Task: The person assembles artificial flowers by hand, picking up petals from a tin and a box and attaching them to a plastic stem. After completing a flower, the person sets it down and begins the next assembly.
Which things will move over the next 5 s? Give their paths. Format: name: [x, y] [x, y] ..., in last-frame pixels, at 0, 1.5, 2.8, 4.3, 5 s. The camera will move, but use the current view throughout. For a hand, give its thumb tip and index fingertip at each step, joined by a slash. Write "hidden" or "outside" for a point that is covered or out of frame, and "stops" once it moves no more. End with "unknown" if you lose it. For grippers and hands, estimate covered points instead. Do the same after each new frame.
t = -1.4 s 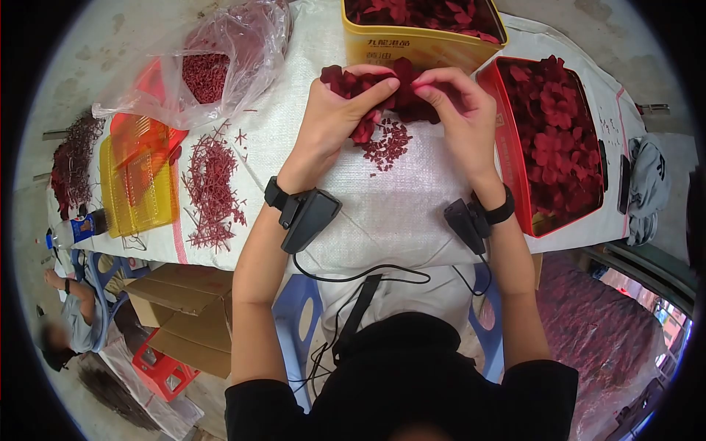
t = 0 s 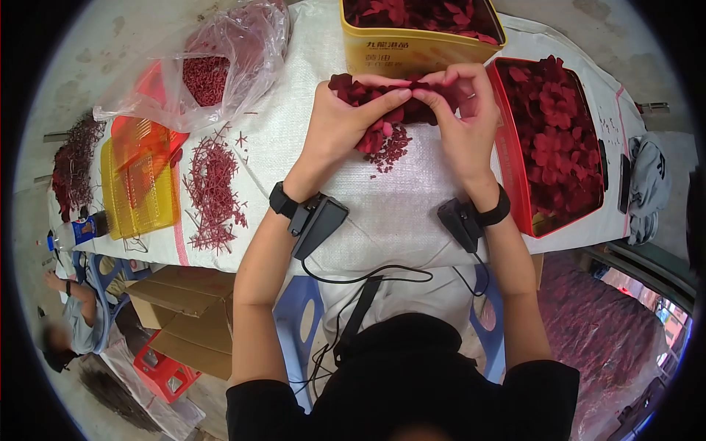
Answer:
dark red artificial flower sprig: [373, 104] [376, 103] [357, 92] [364, 96] [368, 100]
left hand: [405, 94]/[403, 87] [390, 74]/[399, 76] [379, 72]/[374, 72] [389, 76]/[384, 78] [396, 86]/[393, 84]
right hand: [422, 89]/[441, 79] [404, 100]/[408, 95] [383, 157]/[386, 151] [419, 89]/[413, 78] [412, 98]/[418, 88]

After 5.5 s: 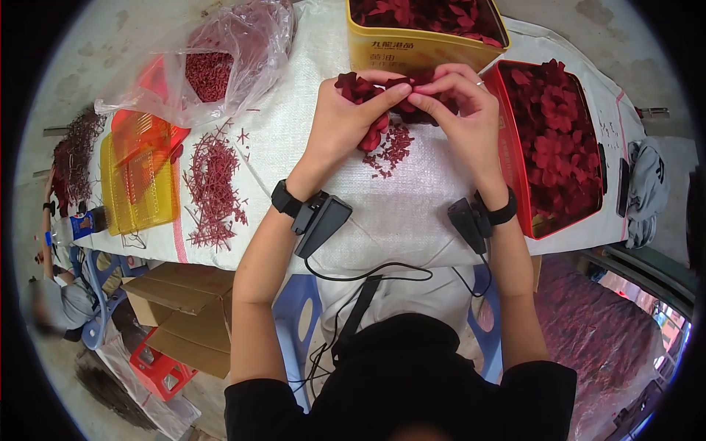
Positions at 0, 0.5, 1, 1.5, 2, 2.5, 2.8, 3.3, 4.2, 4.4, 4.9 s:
dark red artificial flower sprig: [373, 101] [375, 103] [376, 104] [358, 102] [365, 102] [357, 98] [361, 100] [361, 102] [351, 97] [353, 99] [362, 100]
left hand: [405, 88]/[402, 86] [407, 93]/[406, 89] [408, 95]/[410, 90] [380, 66]/[389, 72] [379, 63]/[385, 75] [364, 58]/[373, 75] [376, 59]/[384, 78] [390, 89]/[391, 74] [375, 81]/[372, 78] [376, 78]/[372, 75] [393, 82]/[385, 76]
right hand: [416, 98]/[422, 91] [417, 99]/[442, 101] [427, 97]/[455, 108] [430, 94]/[434, 84] [381, 134]/[394, 122] [413, 94]/[416, 88] [414, 94]/[419, 85] [417, 91]/[423, 82] [380, 174]/[377, 164] [388, 147]/[382, 137] [414, 93]/[418, 80]

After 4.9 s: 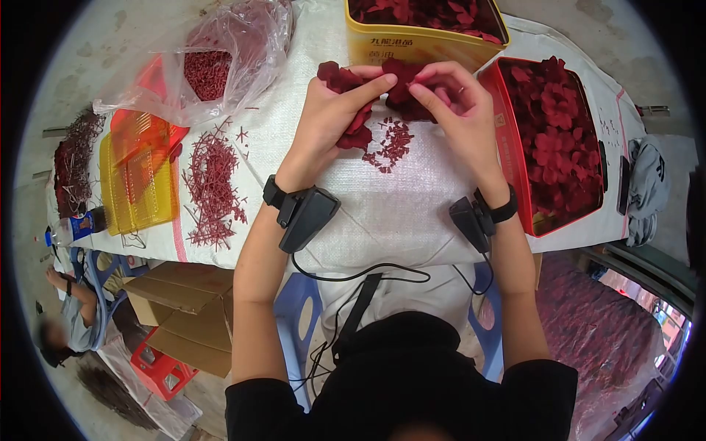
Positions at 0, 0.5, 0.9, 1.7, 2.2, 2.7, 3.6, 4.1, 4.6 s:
dark red artificial flower sprig: [361, 97] [367, 101] [370, 102] [375, 102] [381, 104] [378, 103] [381, 106] stops
left hand: [392, 79]/[384, 73] [401, 89]/[391, 82] [403, 90]/[396, 85] [403, 96]/[402, 87] [409, 98]/[411, 84] [403, 95]/[401, 76] [403, 102]/[408, 84] [410, 102]/[415, 88] [415, 109]/[410, 91]
right hand: [414, 90]/[418, 77] [414, 91]/[426, 81] [417, 92]/[421, 65] [425, 91]/[423, 84] [428, 91]/[428, 84] [430, 89]/[430, 82] [434, 88]/[434, 79] [435, 90]/[434, 83] [428, 92]/[429, 84]

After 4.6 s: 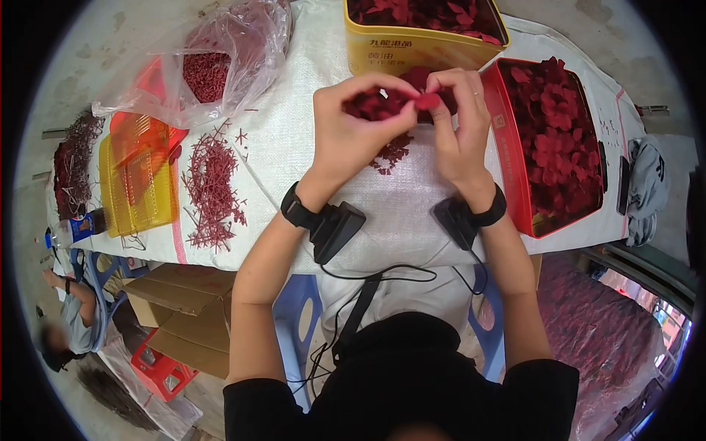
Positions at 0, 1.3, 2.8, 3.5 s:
dark red artificial flower sprig: [383, 106] [358, 100] [353, 91] [365, 96]
left hand: [414, 111]/[409, 93] [367, 59]/[373, 73] [377, 69]/[372, 63] [388, 79]/[383, 71]
right hand: [427, 93]/[429, 86] [407, 125]/[411, 116] [386, 155]/[389, 147] [411, 101]/[411, 91]

